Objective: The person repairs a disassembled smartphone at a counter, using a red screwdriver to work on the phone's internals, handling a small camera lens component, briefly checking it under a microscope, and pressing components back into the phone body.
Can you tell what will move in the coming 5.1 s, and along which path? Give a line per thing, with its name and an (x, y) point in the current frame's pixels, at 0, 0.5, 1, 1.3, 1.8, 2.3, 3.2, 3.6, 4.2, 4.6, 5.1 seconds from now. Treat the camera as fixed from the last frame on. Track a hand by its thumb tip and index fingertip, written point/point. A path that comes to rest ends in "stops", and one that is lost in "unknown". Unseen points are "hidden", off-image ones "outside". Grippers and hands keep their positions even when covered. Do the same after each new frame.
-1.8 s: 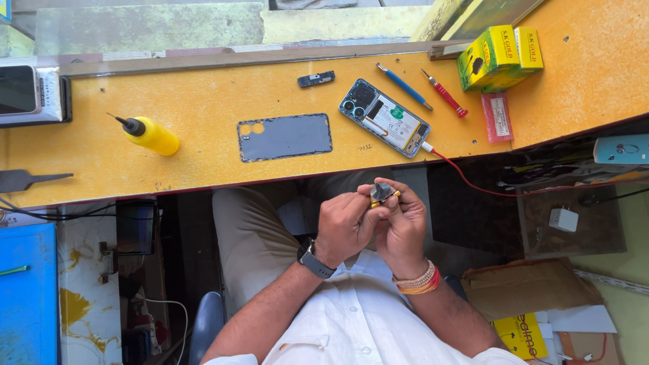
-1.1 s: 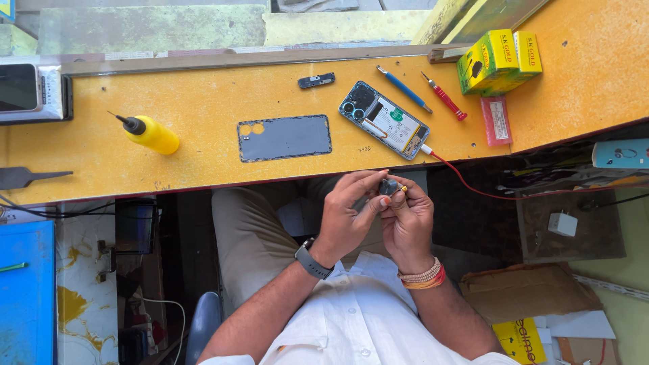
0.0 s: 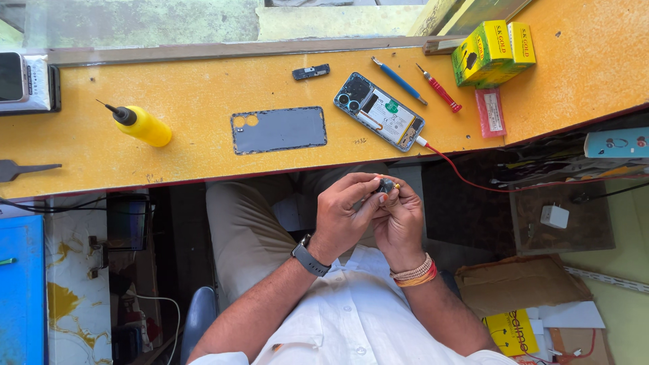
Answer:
small yellow glue tube: (387, 187) (379, 189) (380, 196) (376, 200) (363, 213) (365, 226) (382, 246) (379, 244) (381, 235) (376, 224) (352, 214)
left hand: (385, 196)/(381, 181) (363, 188)/(363, 179) (354, 193)/(358, 184) (351, 195)/(354, 190) (338, 222)/(343, 215) (343, 236)/(347, 234) (353, 256)/(353, 257) (352, 249)/(347, 254) (355, 244)/(353, 239) (371, 235)/(375, 204) (352, 228)/(345, 204)
right hand: (393, 189)/(381, 179) (388, 187)/(378, 175) (377, 194)/(382, 183) (376, 197)/(376, 187) (365, 214)/(356, 204) (361, 227)/(356, 219) (381, 238)/(376, 231) (377, 240)/(374, 229) (388, 233)/(376, 224) (384, 228)/(375, 215) (357, 215)/(351, 211)

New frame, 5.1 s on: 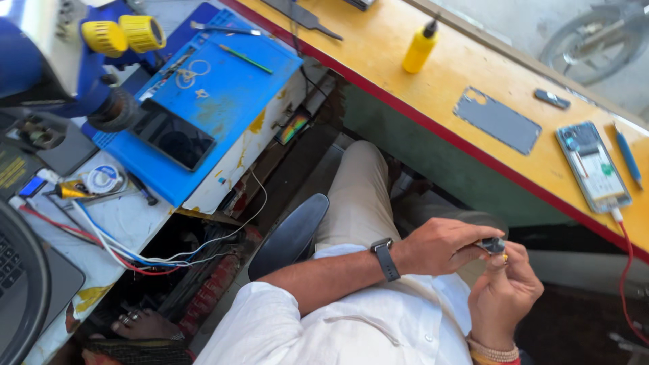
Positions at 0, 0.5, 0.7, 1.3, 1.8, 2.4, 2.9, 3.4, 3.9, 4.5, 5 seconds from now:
small yellow glue tube: (494, 246) (441, 195) (407, 183) (378, 190) (352, 174) (313, 166) (309, 164) (314, 166) (319, 168) hidden hidden
left hand: (484, 257)/(500, 232) (427, 199)/(437, 181) (398, 189)/(403, 173) (370, 195)/(374, 184) (346, 180)/(347, 168) (306, 170)/(306, 159) (311, 154)/(310, 145) (326, 146)/(324, 133) (333, 155)/(328, 141) (318, 132)/(318, 125) (324, 139)/(325, 132)
right hand: (495, 251)/(490, 245) (440, 200)/(439, 189) (411, 188)/(407, 178) (385, 200)/(379, 193) (371, 204)/(366, 192) (352, 216)/(346, 205) (335, 154)/(335, 150) outside outside outside outside

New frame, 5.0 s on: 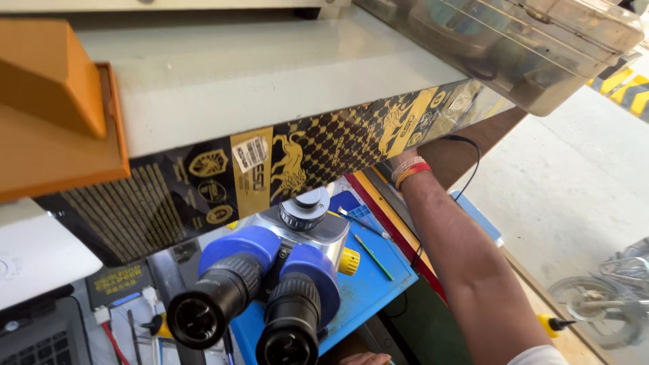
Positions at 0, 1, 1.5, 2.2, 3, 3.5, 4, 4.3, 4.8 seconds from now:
small yellow glue tube: hidden outside (386, 364) (390, 364) (385, 362) outside outside stops
round metal parts dish: hidden (365, 239) (355, 255) stops
small metal pin: hidden hidden hidden hidden (409, 314) outside outside hidden hidden
left hand: (414, 349)/(412, 338) outside/(397, 353) (386, 362)/(391, 346) (387, 363)/(393, 347) (381, 362)/(385, 347) outside/(402, 362) outside stops
right hand: (392, 91)/(377, 84) (362, 251)/(361, 216) (379, 268)/(362, 248) (357, 250)/(357, 247) (414, 332)/(413, 321) outside/(428, 364) outside stops

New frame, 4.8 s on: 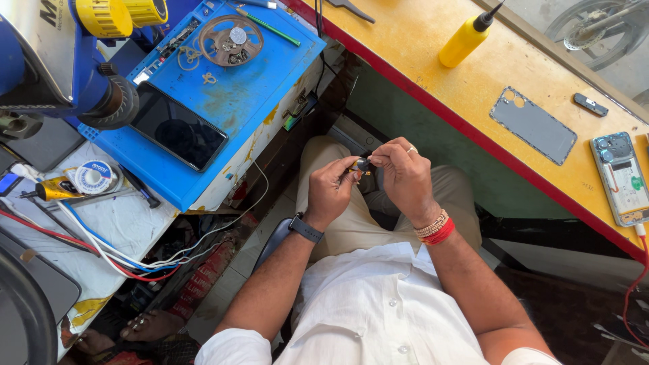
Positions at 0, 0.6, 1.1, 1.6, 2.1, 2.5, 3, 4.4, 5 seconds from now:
small yellow glue tube: (361, 166) (361, 164) (380, 177) (496, 215) (593, 230) (643, 163) (608, 157) stops
left hand: (357, 169)/(362, 154) (353, 168)/(357, 155) (379, 176)/(386, 166) (482, 217)/(490, 202) (532, 251)/(523, 238) (574, 256)/(615, 219) (568, 265)/(597, 227) (577, 267)/(601, 229) (584, 261)/(606, 225)
right hand: (379, 152)/(379, 153) (457, 86)/(457, 87) (444, 150)/(448, 143) (492, 221)/(509, 202) (594, 233)/(600, 219) (639, 167)/outside (603, 161)/(612, 150) (601, 161)/(607, 148) (605, 158)/(610, 147)

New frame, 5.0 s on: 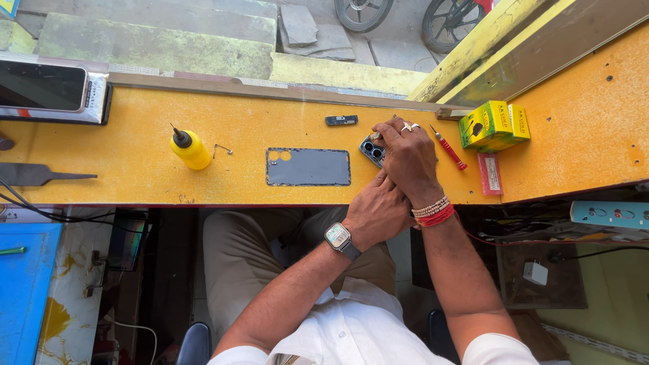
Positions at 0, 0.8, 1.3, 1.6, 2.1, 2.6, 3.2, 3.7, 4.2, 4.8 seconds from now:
small yellow glue tube: (376, 136) (378, 131) (380, 128) (382, 128) (384, 126) (387, 124) (388, 122) (394, 125) (399, 129) (405, 135)
right hand: (379, 137)/(376, 129) (381, 132)/(379, 126) (381, 130)/(380, 122) (386, 127)/(383, 121) (387, 126)/(385, 118) (390, 122)/(386, 114) (394, 120)/(388, 111) (395, 123)/(391, 115) (400, 127)/(398, 119) (405, 134)/(405, 126)

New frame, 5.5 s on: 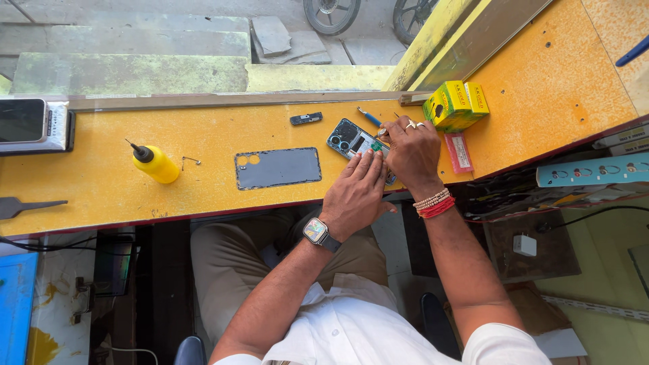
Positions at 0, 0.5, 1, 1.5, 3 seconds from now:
small yellow glue tube: (382, 133) (391, 140) (398, 145) (407, 150) (412, 168)
right hand: (380, 131)/(382, 125) (392, 138)/(393, 131) (401, 144)/(401, 139) (409, 150)/(409, 143) (417, 169)/(415, 161)

